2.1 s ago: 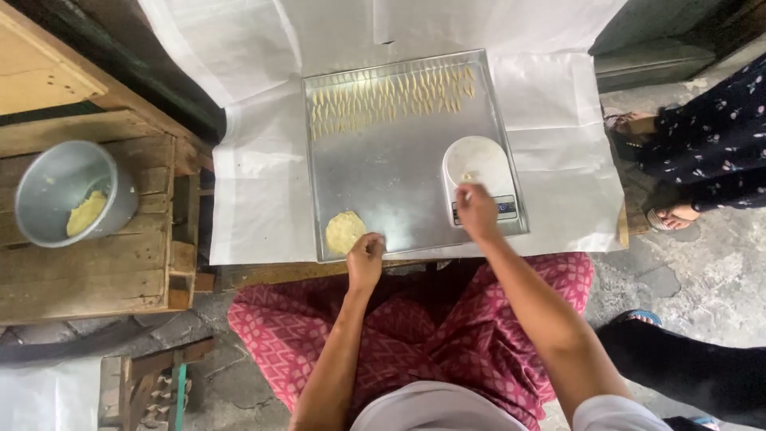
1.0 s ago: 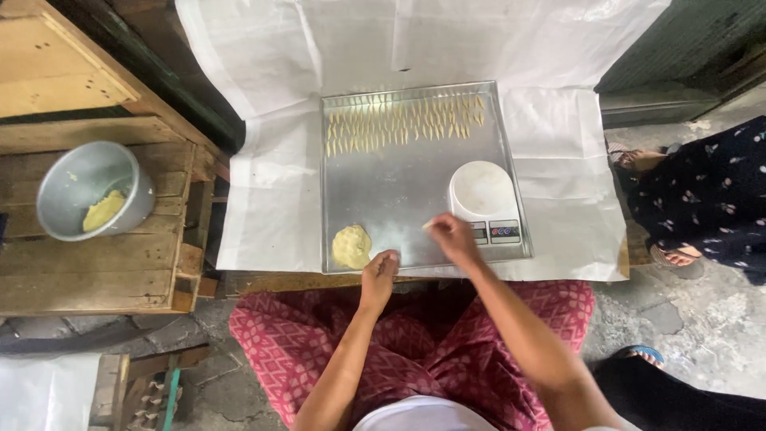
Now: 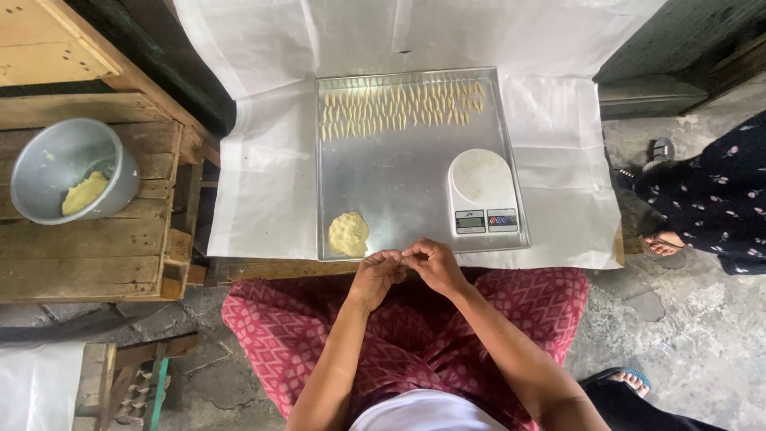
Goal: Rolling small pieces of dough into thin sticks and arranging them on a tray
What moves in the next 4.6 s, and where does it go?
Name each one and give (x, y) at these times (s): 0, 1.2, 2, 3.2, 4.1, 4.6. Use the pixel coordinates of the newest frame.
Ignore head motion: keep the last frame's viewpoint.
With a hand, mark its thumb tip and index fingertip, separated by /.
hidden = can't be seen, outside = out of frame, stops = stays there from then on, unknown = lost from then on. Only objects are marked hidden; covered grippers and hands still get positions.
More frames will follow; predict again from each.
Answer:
left hand: (398, 255)/(399, 257) (399, 253)/(404, 256) (400, 259)/(398, 257) (405, 256)/(398, 234) (359, 240)/(375, 206) (388, 235)/(379, 200)
right hand: (401, 258)/(403, 254) (408, 258)/(405, 257) (402, 266)/(402, 260) (391, 232)/(395, 206) (383, 268)/(384, 228) (394, 262)/(382, 224)

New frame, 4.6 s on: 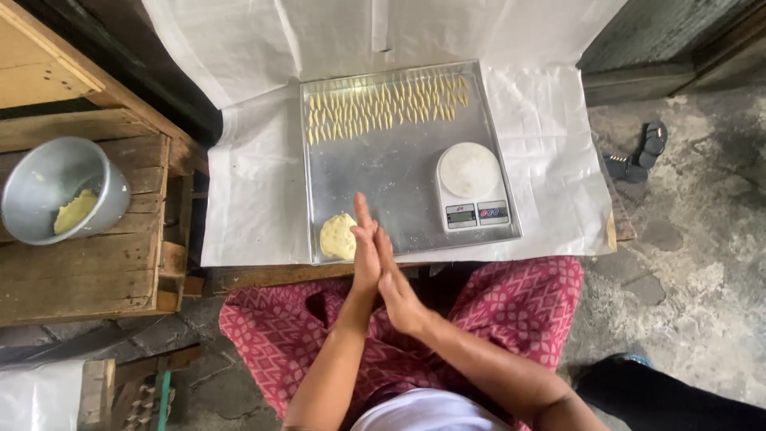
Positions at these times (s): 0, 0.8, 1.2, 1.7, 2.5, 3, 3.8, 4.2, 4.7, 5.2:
left hand: (377, 231)/(366, 197) (352, 244)/(358, 191) (342, 244)/(345, 195) (340, 251)/(345, 199) (359, 252)/(359, 198) (352, 247)/(356, 197) (335, 249)/(334, 200) (346, 257)/(338, 204) (373, 248)/(351, 199) (342, 265)/(337, 198)
right hand: (382, 258)/(369, 221) (390, 263)/(379, 218) (384, 287)/(370, 233) (380, 274)/(374, 221) (379, 298)/(372, 240) (382, 298)/(372, 236) (372, 317)/(374, 239) (378, 315)/(383, 241) (383, 311)/(383, 230) (384, 310)/(374, 235)

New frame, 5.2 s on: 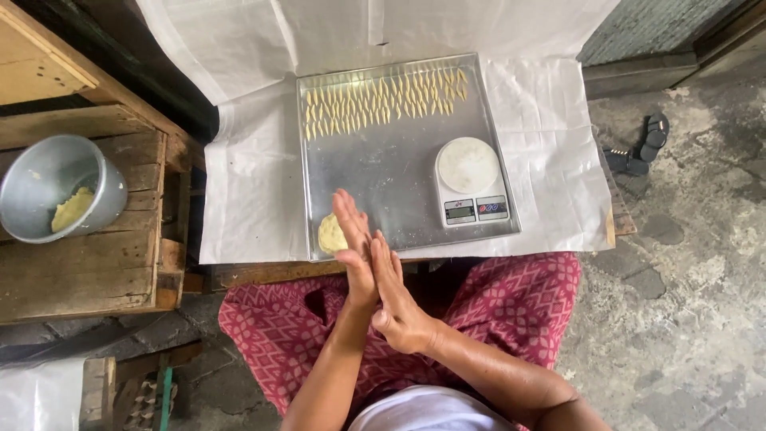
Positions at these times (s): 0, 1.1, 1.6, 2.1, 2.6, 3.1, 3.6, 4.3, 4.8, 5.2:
small dough piece: hidden hidden hidden hidden (368, 241) (374, 236) (389, 233) (456, 101) stops
left hand: (341, 265)/(335, 196) (343, 269)/(338, 207) (346, 257)/(337, 199) (351, 246)/(348, 198) (318, 215)/(371, 176) (326, 223)/(370, 182) (340, 219)/(368, 187) (398, 222)/(386, 235) (402, 221)/(389, 231) (402, 218)/(389, 229)
right hand: (383, 311)/(373, 234) (389, 313)/(379, 242) (377, 305)/(372, 242) (374, 296)/(375, 235) (443, 245)/(424, 192) (380, 252)/(374, 232) (390, 236)/(389, 230) (458, 110)/(458, 109) (459, 107)/(458, 106) (460, 103)/(459, 102)

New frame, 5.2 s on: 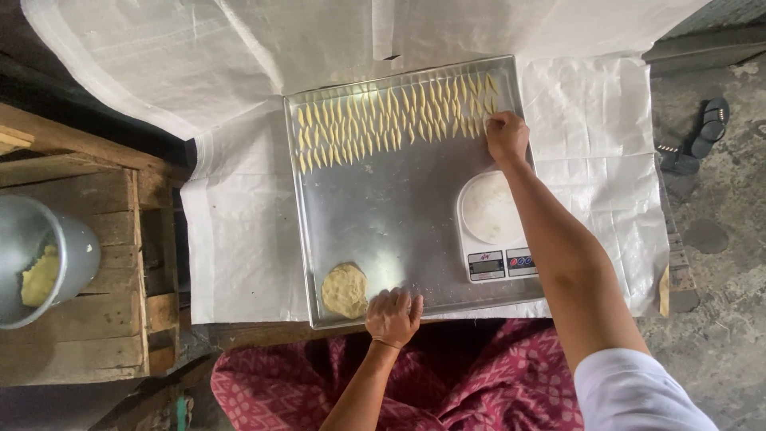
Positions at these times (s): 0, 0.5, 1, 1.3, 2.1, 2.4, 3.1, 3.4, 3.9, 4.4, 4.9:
small dough piece: hidden hidden hidden hidden hidden hidden hidden hidden (373, 283) (405, 306) (402, 314)
round lump of yellow dough: (345, 290) (345, 290) (345, 290) (350, 282) (352, 274) (355, 272) (352, 274) (353, 274) (352, 275) (347, 298) (347, 298)
left hand: (422, 295)/(406, 302) (414, 300)/(406, 313) (402, 330)/(402, 327) (361, 306)/(356, 290) (356, 287)/(356, 279) (360, 284)/(356, 279) (366, 280)/(353, 279) (361, 286)/(354, 279) (363, 287)/(352, 281) (398, 308)/(401, 299) (391, 315)/(389, 299)
right hand: (493, 121)/(491, 117) (384, 271)/(382, 265) (371, 282)/(374, 271) (370, 283)/(368, 275) (365, 295)/(367, 283) (368, 292)/(371, 283) (364, 292)/(371, 287) (367, 296)/(371, 285) (371, 293)/(376, 286) (399, 312)/(403, 303) (401, 335)/(390, 323)

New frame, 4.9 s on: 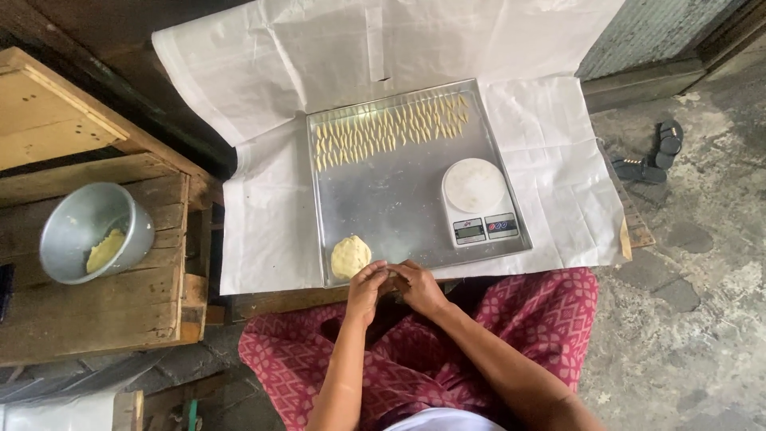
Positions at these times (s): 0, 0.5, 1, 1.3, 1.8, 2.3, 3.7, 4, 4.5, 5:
small dough piece: (396, 269) (393, 274) (462, 232) (481, 214) (478, 187) (476, 179) hidden hidden (420, 274) hidden
left hand: (388, 272)/(386, 263) (387, 274)/(386, 266) (354, 255)/(353, 253) (346, 260)/(352, 251) (346, 264)/(352, 254) (346, 264)/(353, 253) (398, 257)/(402, 253) (403, 260)/(409, 261) (407, 269)/(405, 260) (417, 268)/(420, 256)
right hand: (394, 278)/(385, 268) (397, 278)/(394, 275) (459, 235)/(454, 235) (476, 218)/(476, 209) (479, 189)/(474, 186) (515, 201)/(513, 196) (423, 244)/(421, 242) (405, 268)/(405, 263) (408, 273)/(409, 273) (415, 225)/(409, 220)

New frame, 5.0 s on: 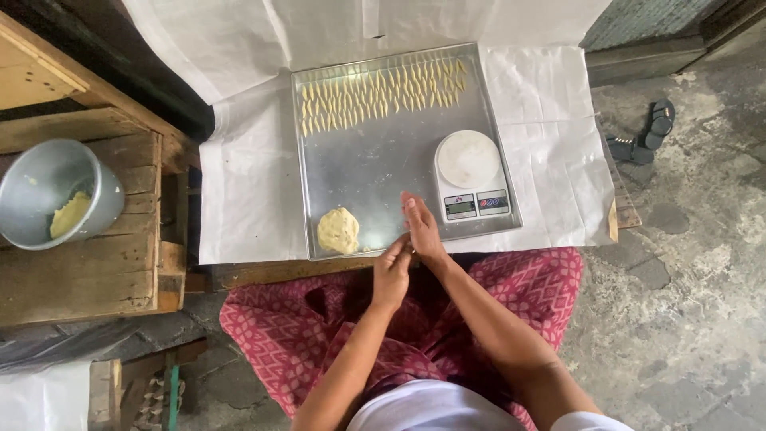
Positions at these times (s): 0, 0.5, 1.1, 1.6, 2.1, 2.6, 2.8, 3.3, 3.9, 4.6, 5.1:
small dough piece: hidden hidden hidden hidden hidden hidden hidden hidden hidden (374, 251) (432, 190)
left hand: (412, 246)/(415, 233) (352, 240)/(366, 216) (349, 239)/(352, 209) (340, 255)/(342, 214) (342, 265)/(351, 215) (340, 250)/(350, 210) (355, 252)/(353, 209) (358, 251)/(354, 204) (367, 243)/(367, 208) (330, 235)/(373, 193) (378, 223)/(385, 210)
right hand: (412, 200)/(405, 196) (360, 261)/(352, 229) (369, 289)/(371, 242) (368, 291)/(366, 239) (369, 305)/(369, 250) (368, 303)/(372, 241) (372, 298)/(375, 241) (372, 296)/(377, 230) (382, 286)/(380, 236) (388, 259)/(384, 245) (433, 199)/(434, 199)

